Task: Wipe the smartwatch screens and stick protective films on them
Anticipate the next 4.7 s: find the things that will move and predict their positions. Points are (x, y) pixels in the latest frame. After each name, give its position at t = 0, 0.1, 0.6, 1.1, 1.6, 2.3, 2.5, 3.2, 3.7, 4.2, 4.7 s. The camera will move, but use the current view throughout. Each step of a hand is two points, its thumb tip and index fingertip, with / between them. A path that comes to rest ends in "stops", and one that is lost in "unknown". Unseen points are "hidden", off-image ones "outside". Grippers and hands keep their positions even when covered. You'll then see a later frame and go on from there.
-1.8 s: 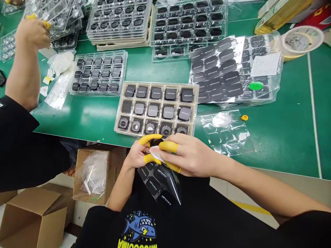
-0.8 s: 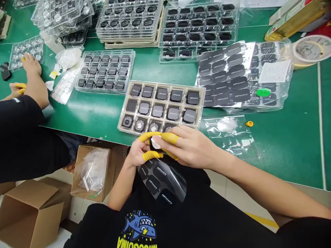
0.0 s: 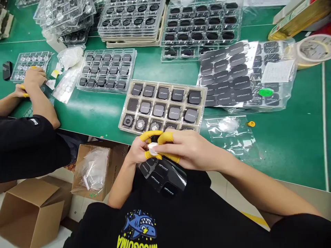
black square smartwatch: (154, 141) (156, 142) (154, 140) (153, 142) (153, 143) (151, 141) (148, 140) (148, 139) (152, 142) (150, 142) (146, 139)
white cleaning wipe: (153, 148) (160, 149) (149, 146) (163, 144) (161, 151) (158, 136) (169, 134) (163, 136) (150, 136) (160, 134) (164, 141)
left hand: (160, 159)/(160, 133) (158, 161)/(160, 135) (158, 160)/(158, 134) (152, 161)/(157, 133) (152, 162)/(157, 135) (153, 157)/(154, 133) (148, 156)/(150, 130) (151, 153)/(151, 130) (153, 158)/(154, 131) (150, 160)/(153, 132) (145, 155)/(148, 130)
right hand: (162, 150)/(153, 150) (171, 151)/(163, 153) (160, 148)/(149, 146) (177, 146)/(163, 145) (171, 153)/(164, 153) (167, 142)/(161, 140) (177, 138)/(168, 139) (170, 139)/(162, 137) (160, 139)/(148, 137) (173, 135)/(160, 137) (175, 142)/(163, 143)

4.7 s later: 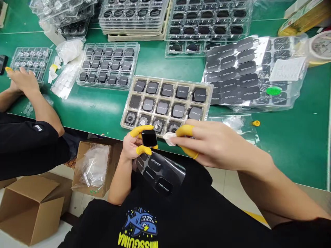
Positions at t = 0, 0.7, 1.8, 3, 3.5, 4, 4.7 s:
white cleaning wipe: (169, 139) (162, 148) (174, 143) (155, 134) (172, 141) (197, 113) (276, 122)
clear sheet of black films: (161, 174) (161, 172) (163, 177) (165, 175) (163, 175) (162, 174) (166, 154)
left hand: (149, 154)/(152, 128) (151, 155)/(153, 129) (151, 158)/(153, 129) (159, 154)/(157, 130) (155, 158)/(157, 129) (153, 157)/(153, 128) (162, 148)/(149, 123)
right hand: (181, 141)/(168, 142) (172, 148)/(163, 149) (184, 145)/(171, 145) (164, 141)/(154, 134) (185, 146)/(169, 145) (203, 122)/(193, 116) (183, 151)/(187, 131)

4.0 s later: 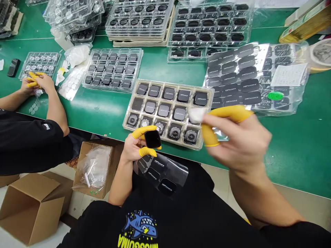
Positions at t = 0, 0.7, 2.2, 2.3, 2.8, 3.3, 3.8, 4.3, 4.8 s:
black square smartwatch: (153, 139) (155, 135) (152, 138) (151, 138) (149, 136) (150, 136) (144, 129) (157, 142) (159, 145)
white cleaning wipe: (197, 115) (273, 127) stops
clear sheet of black films: (162, 174) (166, 155) (162, 154) (161, 156) (161, 155) (162, 153) (156, 154) (171, 173) (169, 170)
black protective film: hidden hidden hidden hidden hidden (165, 147) (163, 171) (165, 144) (161, 145)
left hand: (154, 157)/(154, 129) (163, 149)/(151, 125) (164, 154)/(148, 129) (162, 153)/(148, 130) (160, 153)/(145, 127) (163, 154)/(149, 127) (152, 139)/(142, 120) (164, 165)/(160, 132) (164, 166)/(161, 133)
right hand: (203, 125)/(193, 118) (184, 153)/(187, 133) (166, 150)/(166, 144) (167, 148)/(166, 146) (167, 149)/(167, 147) (170, 145)/(167, 149) (171, 171)/(169, 177) (167, 138)/(172, 141) (161, 138)/(165, 141)

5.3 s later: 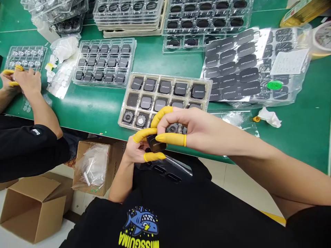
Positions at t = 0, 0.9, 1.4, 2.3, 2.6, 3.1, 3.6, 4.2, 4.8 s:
black square smartwatch: (155, 143) (155, 144) (154, 143) (153, 142) (156, 140) (154, 138) (142, 135) (130, 102) (131, 98)
clear sheet of black films: (168, 169) (168, 169) (167, 169) (166, 169) (166, 169) (170, 178) (157, 175) (141, 167) (137, 163)
black protective film: (157, 143) (156, 144) (156, 144) (153, 142) (156, 139) (154, 138) (142, 135) (130, 102) (131, 98)
left hand: (166, 163)/(157, 131) (166, 164)/(157, 131) (165, 164)/(157, 131) (162, 165)/(157, 130) (164, 161)/(159, 131) (164, 145)/(160, 130) (152, 141)/(149, 130) (130, 134)/(127, 121) (124, 134)/(119, 122)
right hand: (153, 140)/(161, 141) (153, 141)/(160, 143) (151, 141)/(159, 142) (152, 147)/(154, 127) (145, 148)/(154, 142) (151, 131)/(157, 142) (138, 126)/(141, 134) (133, 97)/(136, 101) (181, 117)/(183, 119)

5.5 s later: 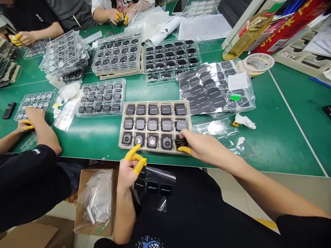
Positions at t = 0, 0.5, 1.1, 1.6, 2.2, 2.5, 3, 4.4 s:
black square smartwatch: (182, 143) (167, 148) (162, 147) (162, 151) (155, 154) (164, 150) (161, 148) (157, 155)
white cleaning wipe: (245, 121) (245, 121) (245, 121) (245, 121) (245, 121) (245, 121) (243, 114) (174, 143)
clear sheet of black films: (155, 185) (169, 186) (175, 195) (172, 192) (171, 195) (176, 190) (174, 187) (173, 195)
left hand: (145, 159)/(142, 147) (172, 154)/(168, 146) (165, 153)/(161, 147) (167, 161)/(160, 143) (163, 165)/(153, 147) (166, 160)/(160, 143) (164, 158)/(156, 142) (164, 168)/(158, 147)
right hand: (184, 146)/(183, 142) (164, 146)/(162, 141) (164, 146)/(160, 145) (163, 148)/(159, 147) (217, 132)/(219, 135) (247, 123)/(248, 126) (244, 117)/(249, 110) (175, 141)/(170, 142)

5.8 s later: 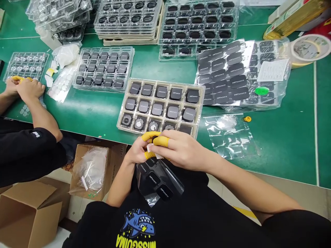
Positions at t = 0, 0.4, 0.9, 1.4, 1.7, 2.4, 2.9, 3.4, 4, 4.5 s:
white cleaning wipe: (151, 148) (158, 151) (161, 147) (159, 142) (158, 139) (151, 133) (156, 147) (157, 137) (158, 141) (149, 137)
left hand: (160, 157)/(161, 137) (155, 156)/(156, 134) (156, 159)/(157, 133) (156, 155)/(156, 133) (156, 157)/(157, 134) (154, 152)/(154, 132) (154, 152)/(152, 131) (153, 153)/(154, 133) (152, 153)/(152, 131) (154, 156)/(155, 134)
right hand: (155, 149)/(150, 150) (168, 148)/(162, 151) (164, 146)/(157, 144) (170, 146)/(157, 142) (168, 144)/(156, 140) (162, 139)/(150, 135) (164, 152)/(153, 145) (165, 144)/(152, 141) (167, 147)/(155, 144) (157, 144)/(147, 137)

